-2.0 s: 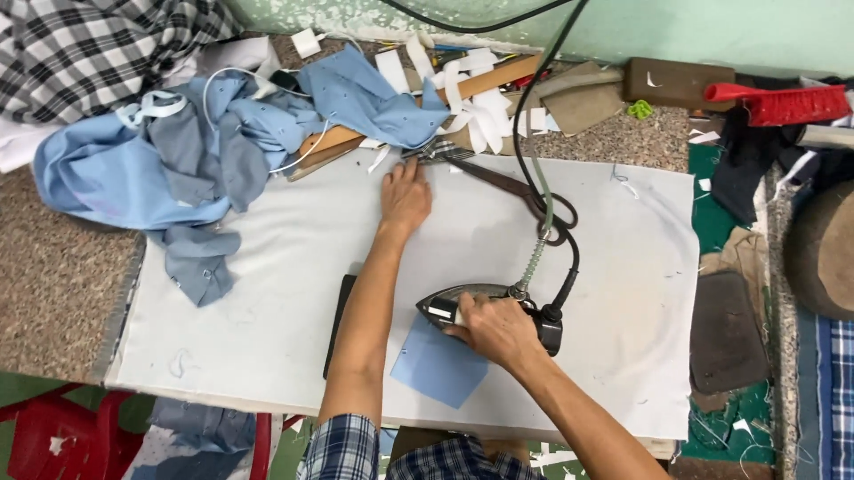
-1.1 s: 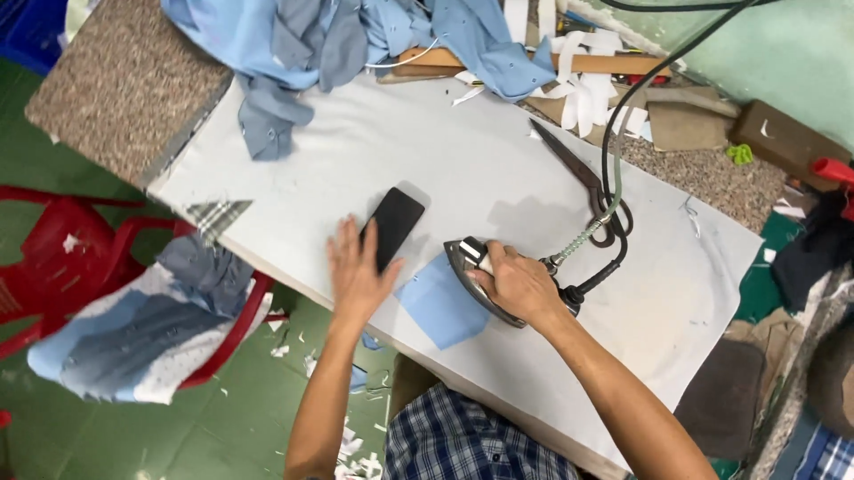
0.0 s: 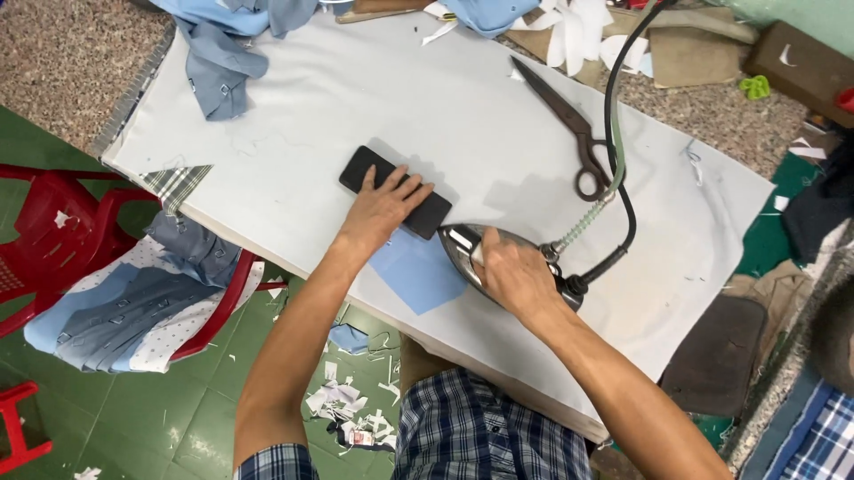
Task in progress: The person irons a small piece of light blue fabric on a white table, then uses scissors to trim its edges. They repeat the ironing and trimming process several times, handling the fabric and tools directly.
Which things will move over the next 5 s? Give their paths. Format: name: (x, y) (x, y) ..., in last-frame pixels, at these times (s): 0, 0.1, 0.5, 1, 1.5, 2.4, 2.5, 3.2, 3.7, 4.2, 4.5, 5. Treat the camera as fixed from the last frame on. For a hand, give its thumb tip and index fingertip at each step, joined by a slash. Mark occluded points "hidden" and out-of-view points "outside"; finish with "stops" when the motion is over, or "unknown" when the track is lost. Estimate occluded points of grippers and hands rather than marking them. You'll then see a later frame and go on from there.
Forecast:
steam iron: (507, 267) (522, 283) (562, 300) (528, 222) (536, 224) (536, 224) (536, 224) (536, 224) (538, 224) (540, 253) (555, 278) (561, 279)
black rectangular block: (395, 192) (411, 201) (450, 239) (451, 239) (455, 238) (440, 235) (426, 219) (432, 231) (432, 231) (449, 235) (421, 200) (328, 110)
left hand: (388, 219)/(429, 188) (405, 228)/(445, 202) (442, 259)/(482, 240) (439, 252)/(479, 235) (440, 251)/(478, 235) (447, 266)/(474, 244) (433, 254)/(442, 228) (276, 342)/(277, 328) (305, 277)/(321, 263) (435, 266)/(469, 237) (410, 226)/(445, 198) (377, 214)/(377, 200)
right hand: (474, 265)/(490, 256) (489, 286)/(507, 275) (542, 287)/(561, 284) (510, 228)/(532, 191) (663, 228)/(660, 211) (469, 250)/(471, 227) (422, 240)/(424, 209) (228, 197)/(226, 175) (457, 210)/(461, 191) (523, 244)/(545, 235) (542, 273)/(561, 259) (543, 271)/(565, 255)

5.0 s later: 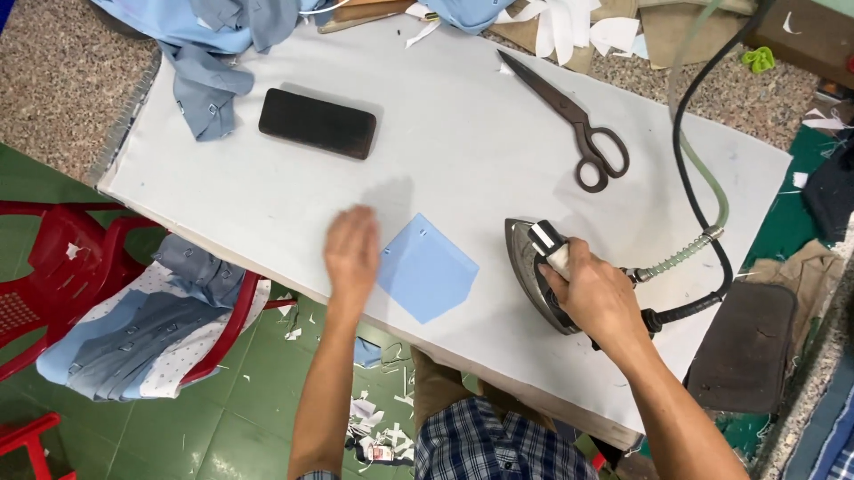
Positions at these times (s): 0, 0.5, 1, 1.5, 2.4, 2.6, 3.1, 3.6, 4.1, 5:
steam iron: (571, 280) (551, 289) (543, 295) (529, 279) (544, 279) (538, 274) (520, 259) (514, 255) (520, 256) (566, 271)
black rectangular block: (318, 123) (318, 123) (318, 123) (318, 123) (318, 123) (318, 123) (318, 123) (318, 123) (318, 123) (369, 156)
left hand: (373, 226)/(371, 212) (438, 276)/(432, 235) (441, 276)/(435, 233) (438, 273)/(436, 232) (438, 273)/(434, 233) (438, 272)/(434, 232) (437, 270)/(434, 231) (435, 270)/(433, 231) (432, 269)/(432, 231) (372, 189)/(395, 150)
right hand: (549, 273)/(571, 254) (515, 290)/(533, 260) (498, 294)/(511, 264) (481, 276)/(495, 248) (496, 277)/(512, 249) (491, 273)/(505, 245) (475, 260)/(491, 233) (467, 253)/(491, 233) (477, 250)/(503, 240) (553, 228)/(575, 242)

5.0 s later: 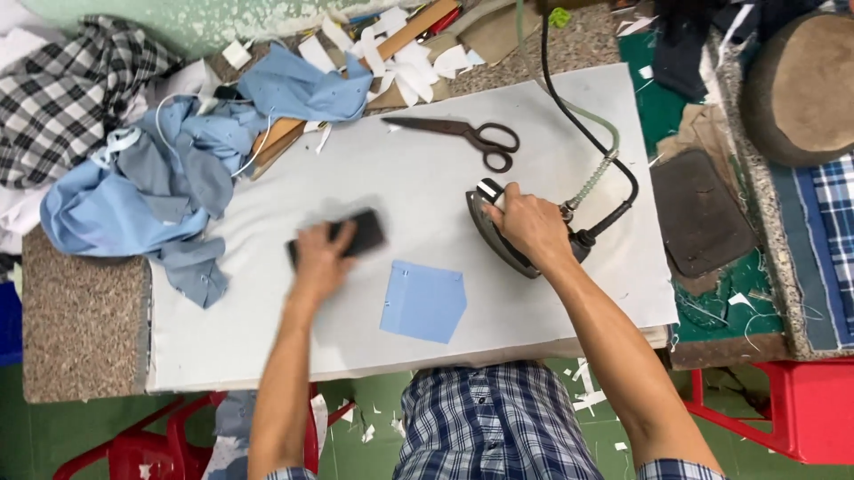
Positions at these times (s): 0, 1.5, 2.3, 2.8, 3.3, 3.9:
light blue fabric pocket piece: (423, 301) (383, 219) (386, 298) stops
black rectangular block: (336, 239) (311, 237) stops
large dark tailor scissors: (462, 132) (462, 132) (462, 125) (500, 282) (479, 366) (469, 366)
left hand: (354, 262)/(353, 224) (380, 244)/(380, 243) (366, 352)/(365, 349) (370, 332)/(343, 325) (379, 333)/(350, 324) (379, 333)/(350, 325)
right hand: (486, 208)/(511, 207) (485, 205)/(510, 207) (502, 148)/(488, 120) (517, 283)/(496, 271) (517, 388)/(516, 369) (506, 395)/(521, 385)

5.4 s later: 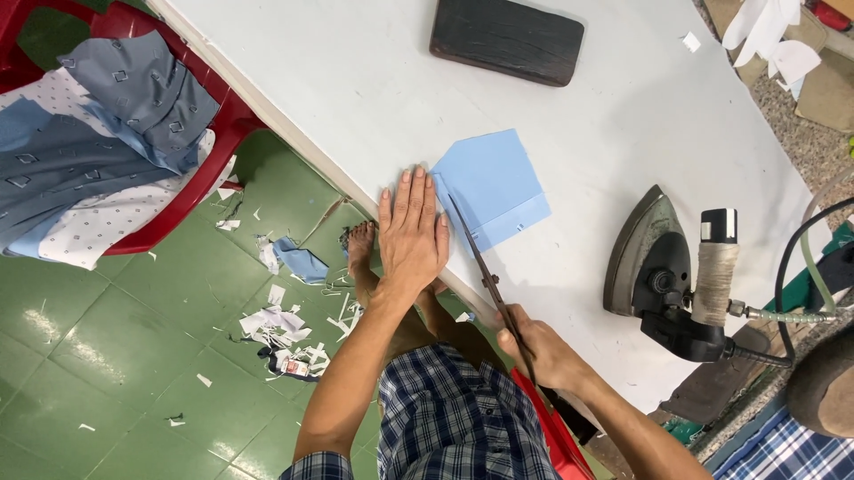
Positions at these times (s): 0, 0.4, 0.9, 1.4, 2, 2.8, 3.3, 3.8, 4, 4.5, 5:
light blue fabric pocket piece: (490, 189) (490, 189) (490, 189) (490, 189) (490, 189) (490, 189) (484, 204) (489, 201) (481, 204) (473, 186) (468, 188)
black rectangular block: (507, 37) (507, 37) (507, 37) (507, 37) (507, 37) outside outside stops
large dark tailor scissors: (492, 285) (484, 271) (487, 253) (675, 144) outside stops
left hand: (443, 215)/(431, 176) (442, 215)/(433, 175) (442, 217)/(431, 177) (447, 213)/(439, 162) (450, 160)/(472, 116) (520, 50)/outside (503, 194)/(508, 168) (521, 167)/(509, 167) (508, 165)/(513, 166) (519, 245)/(533, 210) (521, 248)/(536, 211)
right hand: (499, 334)/(494, 329) (494, 317)/(493, 320) (487, 308)/(491, 311) (571, 199)/(595, 200) (608, 249)/(620, 231) unknown

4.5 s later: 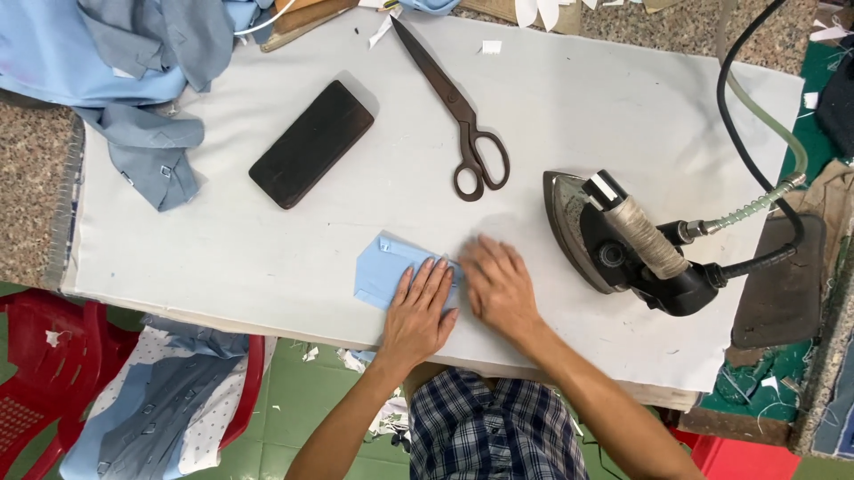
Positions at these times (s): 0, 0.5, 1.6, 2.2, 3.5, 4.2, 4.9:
steam iron: (627, 243) (627, 243) (582, 319) (560, 305) (549, 300) (541, 293) (536, 288)
left hand: (459, 307)/(453, 271) (463, 309)/(456, 272) (470, 314)/(460, 268) (469, 316)/(463, 267) (463, 310)/(458, 263) (453, 302)/(449, 258) (371, 267)/(341, 239)
right hand: (464, 274)/(457, 253) (533, 196)/(540, 168) (547, 334)/(566, 296) (528, 320)/(547, 288) (509, 313)/(527, 281) (502, 305)/(520, 273) (494, 295)/(515, 266)

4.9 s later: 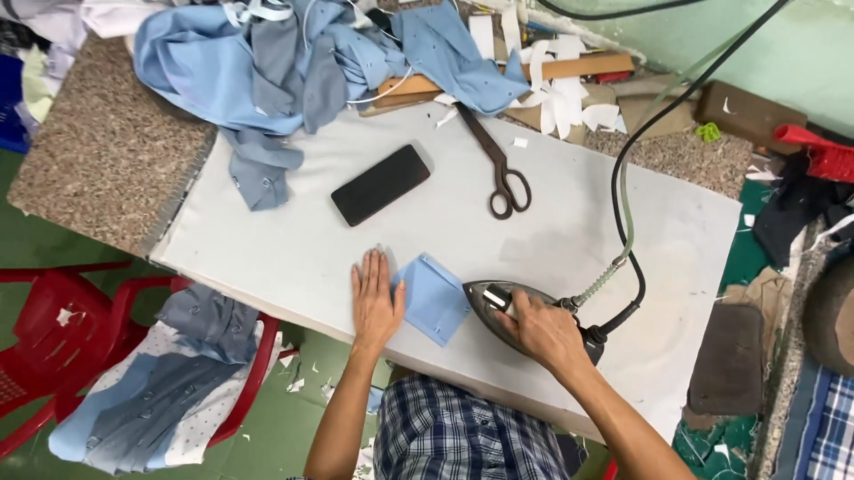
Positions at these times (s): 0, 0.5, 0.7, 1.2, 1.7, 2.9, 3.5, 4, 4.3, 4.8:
steam iron: (531, 320) (532, 323) (532, 321) (529, 313) (520, 299) (498, 284) (483, 271) (484, 274) stops
black rectangular block: (380, 185) (380, 185) (380, 185) (380, 185) (380, 185) (380, 185) (380, 185) (364, 235) (352, 268) (343, 239)
left hand: (403, 281)/(385, 254) (454, 297)/(446, 267) (463, 301)/(460, 272) (440, 291)/(439, 263) (437, 288)/(433, 258) (438, 284)/(429, 252) (414, 244)/(396, 217) (392, 262)/(368, 243) (382, 274)/(344, 252) (368, 247)/(335, 221)
right hand: (499, 316)/(517, 298) (502, 318)/(513, 296) (502, 318)/(514, 294) (501, 317)/(518, 293) (494, 304)/(510, 284) (472, 285)/(490, 267) (454, 270)/(477, 260) (514, 311)/(497, 278) (455, 276)/(465, 247) (448, 270)/(471, 265)

